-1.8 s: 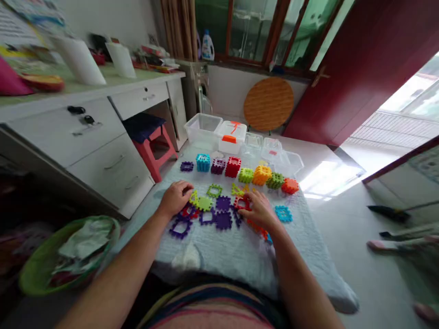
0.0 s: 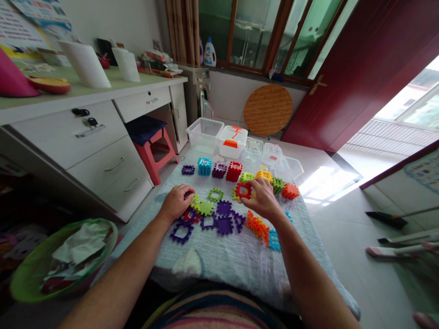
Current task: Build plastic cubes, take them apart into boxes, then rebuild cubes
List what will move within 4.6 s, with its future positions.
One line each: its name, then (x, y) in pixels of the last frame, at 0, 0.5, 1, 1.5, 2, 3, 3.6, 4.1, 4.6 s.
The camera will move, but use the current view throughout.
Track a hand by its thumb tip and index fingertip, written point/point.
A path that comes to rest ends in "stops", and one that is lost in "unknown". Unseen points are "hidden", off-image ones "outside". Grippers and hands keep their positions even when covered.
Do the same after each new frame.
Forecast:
red square frame tile: (244, 190) (237, 164) stops
green square frame tile: (216, 196) (216, 196) (216, 196) (215, 195) (228, 202) (231, 208) stops
solid green square tile: (206, 208) (206, 208) (206, 208) (206, 208) (206, 208) (205, 209) (212, 207) (234, 195) (231, 202)
left hand: (192, 195)/(194, 195) (192, 195)/(194, 195) (192, 194)/(194, 195) (194, 196)/(195, 197) (196, 197)/(196, 197) (200, 203)/(200, 199) stops
right hand: (243, 198)/(244, 188) (237, 169)/(239, 162) (237, 188)/(235, 178) (217, 211)/(211, 199) (235, 198)/(231, 189) (205, 220)/(206, 213) (212, 217)/(212, 205) (233, 203)/(235, 194) (231, 209)/(233, 202)

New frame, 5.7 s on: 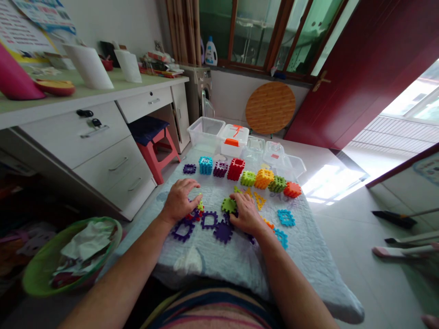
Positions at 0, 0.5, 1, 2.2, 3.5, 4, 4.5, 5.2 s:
green square frame tile: (228, 207) (227, 206) (223, 207) (281, 179) hidden hidden hidden hidden
solid green square tile: (228, 205) (227, 205) (225, 205) (282, 178) stops
solid purple square tile: (228, 218) (228, 218) (228, 218) (228, 218) (228, 218) (228, 218) (231, 217) (238, 206)
orange triangle tile: (259, 223) (259, 223) (259, 223) (259, 223) (256, 208) (258, 200) (262, 201) (262, 201)
orange triangle tile: (269, 232) (269, 232) (269, 232) (269, 232) (259, 212) (251, 217) hidden hidden
yellow-orange square frame tile: hidden hidden hidden (259, 227) (254, 210) (243, 213) hidden hidden
left hand: (201, 195)/(201, 188) (204, 197)/(205, 189) (197, 194)/(196, 190) (197, 194)/(196, 192) (200, 196)/(199, 194) (199, 196)/(198, 194) (198, 196)/(198, 194) (193, 184)/(196, 184)
right hand: (233, 215)/(229, 199) (227, 212)/(228, 197) (225, 213)/(229, 203) (283, 185)/(281, 174) (253, 216)/(251, 211) (260, 203)/(257, 196) (239, 227)/(230, 209) (244, 206)/(239, 207)

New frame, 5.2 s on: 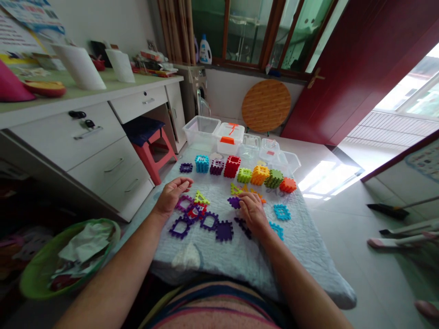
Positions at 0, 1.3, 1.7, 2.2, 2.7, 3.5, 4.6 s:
plum square frame tile: (185, 204) (206, 192) (204, 193) (204, 193) (205, 191) (209, 191) (218, 161)
solid purple square tile: (234, 202) (227, 207) stops
left hand: (190, 182)/(193, 182) (207, 200)/(210, 187) (203, 208)/(206, 192) (193, 210)/(200, 198) (203, 198)/(207, 193) (208, 197)/(209, 189) (219, 167)/(219, 160)
right hand: (241, 201)/(236, 203) (233, 212)/(232, 201) (233, 212)/(231, 202) (232, 214)/(231, 206) (234, 213)/(231, 206) stops

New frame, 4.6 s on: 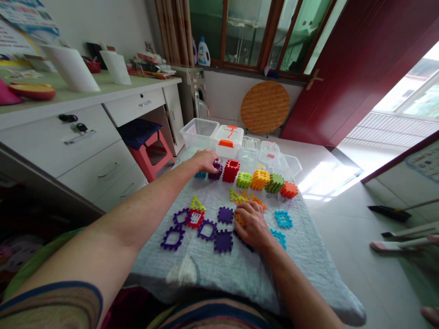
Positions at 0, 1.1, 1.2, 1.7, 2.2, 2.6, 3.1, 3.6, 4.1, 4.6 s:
purple square frame tile: (173, 238) (175, 224) (177, 222) (176, 203) (174, 201) (175, 202) (168, 191) (176, 198) stops
purple square frame tile: (182, 217) (182, 217) (182, 217) (175, 206) (177, 210) (177, 209) (174, 200) stops
left hand: (217, 172)/(217, 164) (179, 233)/(181, 216) (180, 231)/(181, 214) (177, 207)/(178, 205) (177, 205)/(171, 188) (181, 217)/(181, 201) (163, 204)/(174, 186) (176, 208)/(179, 191) (177, 203)/(176, 191) (177, 208)/(180, 196)

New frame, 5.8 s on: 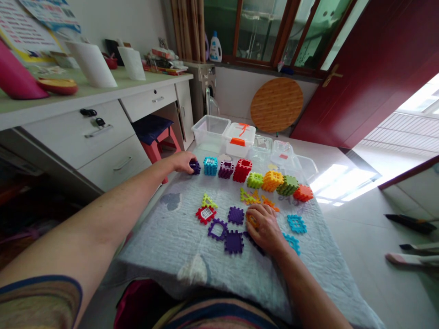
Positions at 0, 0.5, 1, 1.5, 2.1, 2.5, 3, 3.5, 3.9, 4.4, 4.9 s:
red square tile with white center: (206, 214) (206, 214) (206, 214) (206, 214) (206, 213) (208, 214) (213, 204) (222, 190) (241, 164) (245, 163) (246, 163)
left hand: (192, 171)/(196, 165) (193, 173)/(198, 167) (193, 175)/(199, 169) (194, 184)/(203, 170) (204, 221)/(215, 204) (204, 221)/(212, 210) (214, 214)/(215, 199) (223, 199)/(223, 183) (242, 173)/(243, 159) (246, 168)/(247, 160) (243, 168)/(246, 156)
right hand: (248, 222)/(245, 217) (248, 222)/(245, 217) (248, 221)/(244, 217) (249, 221)/(245, 215) (249, 222)/(245, 218) (249, 222)/(246, 218) (250, 221)/(246, 214) (279, 206)/(272, 199) (267, 208)/(264, 203) stops

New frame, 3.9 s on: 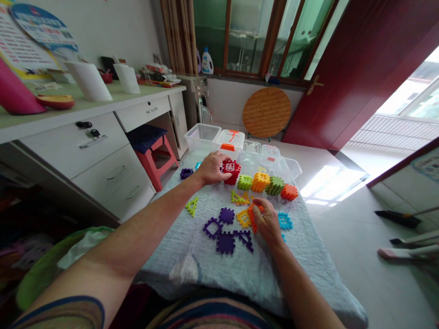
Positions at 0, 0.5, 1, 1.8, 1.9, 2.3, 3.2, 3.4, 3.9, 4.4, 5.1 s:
purple square frame tile: (212, 228) (212, 228) (212, 228) (213, 228) (212, 226) (213, 201) (213, 208) (210, 209) (207, 211) stops
solid purple square tile: (225, 243) (225, 243) (225, 243) (225, 243) (225, 243) (225, 243) (225, 243) (225, 243) (227, 243) (212, 231) (209, 224)
left hand: (229, 175)/(231, 162) (234, 171)/(236, 164) (231, 171)/(234, 159) (209, 223)/(216, 215) (208, 223)/(216, 215) (206, 205)/(211, 204) (210, 209)/(216, 208) (212, 210)/(216, 203) (225, 260)/(229, 239) (211, 233)/(217, 221) (209, 234)/(213, 219)
right hand: (254, 207)/(251, 202) (255, 206)/(252, 203) (254, 206)/(251, 204) (244, 216)/(241, 214) stops

